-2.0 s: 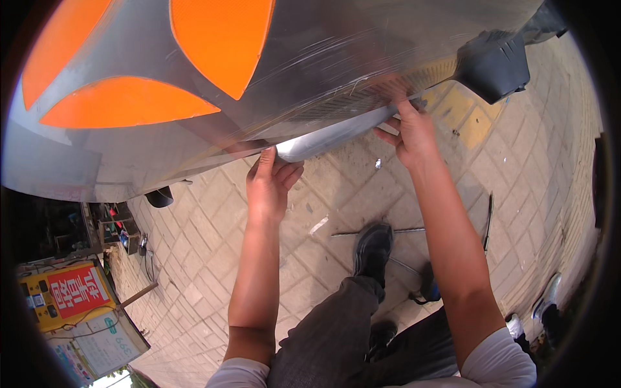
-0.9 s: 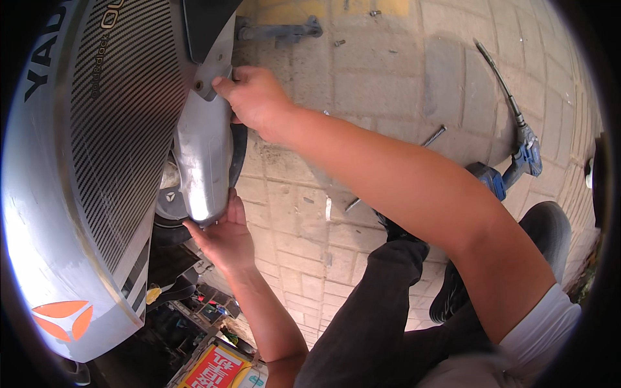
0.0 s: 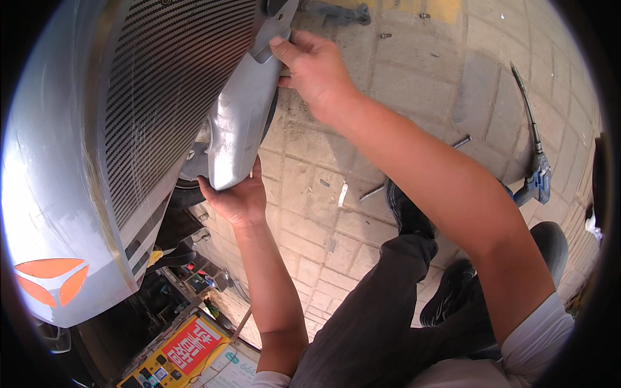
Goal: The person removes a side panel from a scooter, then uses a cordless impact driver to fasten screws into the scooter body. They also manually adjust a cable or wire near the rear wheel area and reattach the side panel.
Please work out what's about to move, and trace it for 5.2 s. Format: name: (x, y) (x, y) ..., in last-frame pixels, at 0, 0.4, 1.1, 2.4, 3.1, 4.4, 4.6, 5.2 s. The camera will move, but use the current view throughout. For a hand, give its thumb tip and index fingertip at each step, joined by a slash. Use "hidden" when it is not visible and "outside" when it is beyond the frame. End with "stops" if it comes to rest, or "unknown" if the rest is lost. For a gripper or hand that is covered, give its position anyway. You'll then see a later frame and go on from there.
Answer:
silver swingarm cover panel: (241, 118) (244, 123) (271, 128) (256, 132) (245, 112) (246, 110) (246, 101) (243, 96)
left hand: (199, 175)/(210, 148) (203, 173)/(219, 147) (229, 190)/(235, 162) (216, 175)/(245, 149) (209, 174)/(231, 144) (296, 128)/(307, 117) (299, 96)/(298, 78) (326, 110)/(330, 90)
right hand: (274, 40)/(267, 44) (272, 42)/(270, 50) (318, 76)/(305, 58) (290, 50)/(297, 62) (263, 52)/(264, 60) (256, 49)/(267, 55) (257, 49)/(273, 56) (420, 22)/(421, 17)

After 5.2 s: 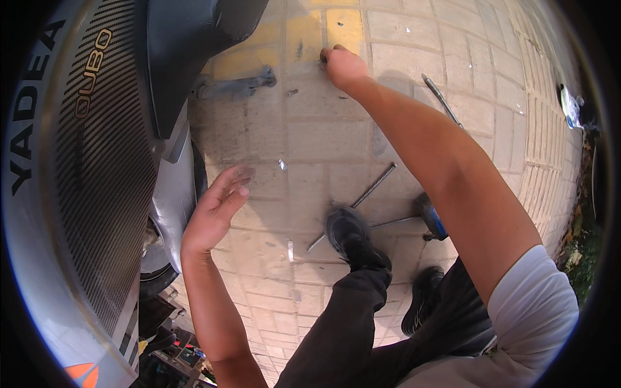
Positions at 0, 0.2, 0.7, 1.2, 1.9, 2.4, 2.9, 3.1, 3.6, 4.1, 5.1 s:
silver swingarm cover panel: (175, 199) (175, 199) (175, 199) (175, 199) (175, 199) (175, 199) (175, 199) (175, 199) (175, 199) (162, 202) (158, 201)
blue cordless impact driver: (433, 217) (433, 217) (433, 217) (475, 171) (489, 185) (449, 223) (444, 214) (437, 201) (406, 182) (392, 172) (372, 210)
small metal screw: (324, 60) (309, 82) (245, 193) (234, 186) (231, 174) (223, 175) (227, 178) (217, 176) (190, 144) (186, 118) (185, 119)
left hand: (245, 190)/(247, 167) (251, 191)/(253, 173) (234, 181)/(249, 173) (219, 174)/(232, 172) (218, 169)/(229, 160) (208, 167)/(223, 165) (216, 170)/(226, 170) (203, 175)/(218, 168) (192, 183)/(227, 158) (185, 171)/(177, 125) (165, 160)/(187, 123)
right hand: (326, 65)/(327, 59) (331, 64)/(332, 62) (253, 194)/(248, 171) (470, 177)/(471, 177) (461, 217)/(457, 196) (427, 260)/(418, 243) (418, 243)/(414, 221) (414, 236)/(404, 217) (382, 217)/(367, 196) (364, 201)/(353, 180) (353, 221)/(350, 203)

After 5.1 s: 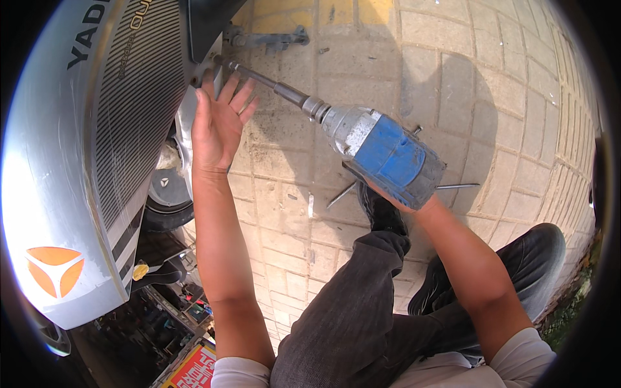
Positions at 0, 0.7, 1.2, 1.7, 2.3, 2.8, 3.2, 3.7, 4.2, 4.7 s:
silver swingarm cover panel: (185, 131) (183, 128) (183, 123) (181, 123) (182, 112) (182, 112) (182, 112) (182, 112) (183, 111) (199, 143)
blue cordless impact driver: (386, 157) (409, 97) (403, 121) (397, 115) (395, 113) (392, 115) (393, 109) (395, 113) (393, 111) (390, 108)
left hand: (195, 89)/(220, 67) (203, 82)/(214, 66) (216, 80)/(218, 58) (215, 80)/(216, 59) (212, 92)/(214, 67) (202, 101)/(204, 74) (202, 102)/(204, 74) (210, 104)/(217, 77) (213, 101)/(221, 75) (229, 99)/(239, 77)
right hand: (369, 170)/(366, 150) (386, 135)/(379, 118) (370, 158)/(364, 140) (371, 153)/(364, 138) (369, 152)/(363, 135) (365, 148)/(362, 135) (365, 133)/(368, 132) (367, 142)/(366, 133) (365, 144)/(359, 128) (365, 142)/(358, 123)

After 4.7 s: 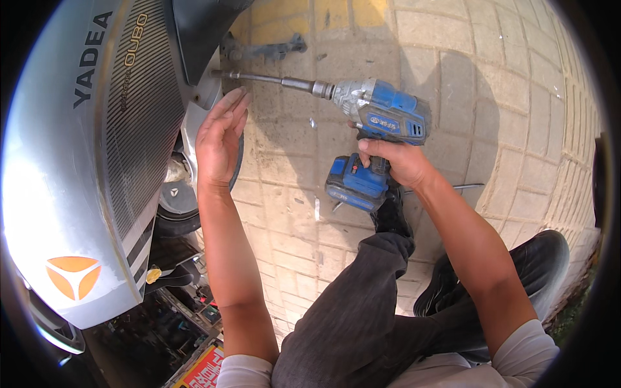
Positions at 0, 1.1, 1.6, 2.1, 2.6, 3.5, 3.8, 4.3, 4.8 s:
blue cordless impact driver: (385, 113) (486, 168) (461, 168) (434, 148) (402, 133) (381, 175) (386, 166) (381, 163) (382, 161)
small metal screw: (321, 56) (313, 64) (252, 109) (208, 103) (190, 103) stops
left hand: (228, 113)/(237, 90) (302, 64)/(310, 63) (252, 107)/(264, 99) (216, 103)/(227, 91) (230, 100)/(211, 91) (231, 115)/(247, 96) (232, 112)/(250, 92) (230, 111)/(250, 93) (225, 111)/(242, 92)
right hand: (361, 148)/(355, 130) (456, 196)/(452, 171) (434, 206)/(425, 180) (405, 184)/(394, 162) (375, 173)/(365, 151) (346, 204)/(346, 188) (351, 195)/(353, 179) (348, 191)/(348, 172) (352, 187)/(350, 161)

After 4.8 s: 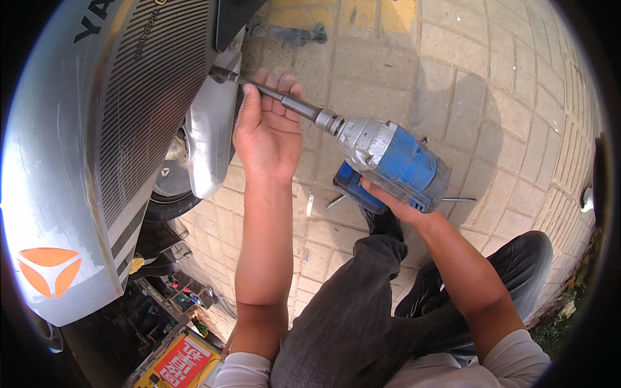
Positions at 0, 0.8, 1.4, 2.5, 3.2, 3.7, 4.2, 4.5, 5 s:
blue cordless impact driver: (396, 165) (412, 139) (411, 148) (408, 128) (521, 131) (568, 194) (573, 217) (573, 218) (572, 209)
metal tire lever with hooked end: (336, 202) (336, 202) (336, 202) (336, 202) (336, 202) (405, 159) (445, 200) (433, 192) (433, 180)
straight metal pry bar: (458, 199) (458, 199) (458, 199) (458, 199) (458, 199) (458, 199) (458, 199) (458, 199) (492, 234)
left hand: (245, 87)/(265, 70) (270, 58)/(286, 50) (267, 58)/(282, 49) (270, 56)/(284, 48) (223, 153)/(226, 140) (371, 164)/(369, 156) (418, 192)/(419, 185) (426, 197)/(424, 193) (427, 179)/(426, 173)
right hand: (363, 187)/(363, 161) (378, 162)/(379, 149) (379, 164)/(385, 138) (374, 153)/(374, 141) (497, 153)/(500, 148) (544, 205)/(546, 192) (551, 223)/(554, 209) (554, 224)/(555, 206) (550, 219)/(551, 201)

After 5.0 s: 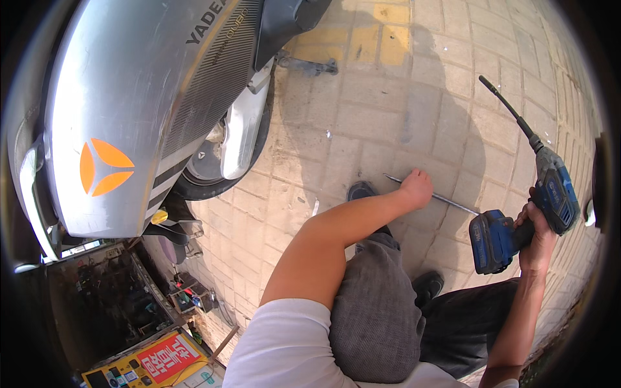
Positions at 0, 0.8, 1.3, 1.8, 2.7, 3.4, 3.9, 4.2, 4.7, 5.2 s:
blue cordless impact driver: (554, 192) (525, 345) hidden outside (157, 362) (58, 168) hidden hidden hidden (81, 8)
metal tire lever with hooked end: (419, 188) outside (227, 386) (193, 325) hidden hidden hidden hidden hidden hidden
straight metal pry bar: (441, 198) outside (220, 380) (190, 321) hidden hidden hidden hidden hidden hidden
left hand: (421, 194)/(421, 189) outside (236, 384)/(239, 384) (202, 323)/(208, 327) (195, 351)/(201, 351) (125, 257)/(130, 257) (93, 171)/(99, 168) (63, 98)/(70, 94) outside outside
right hand: (529, 205)/(531, 190) (513, 375)/(520, 358) unknown

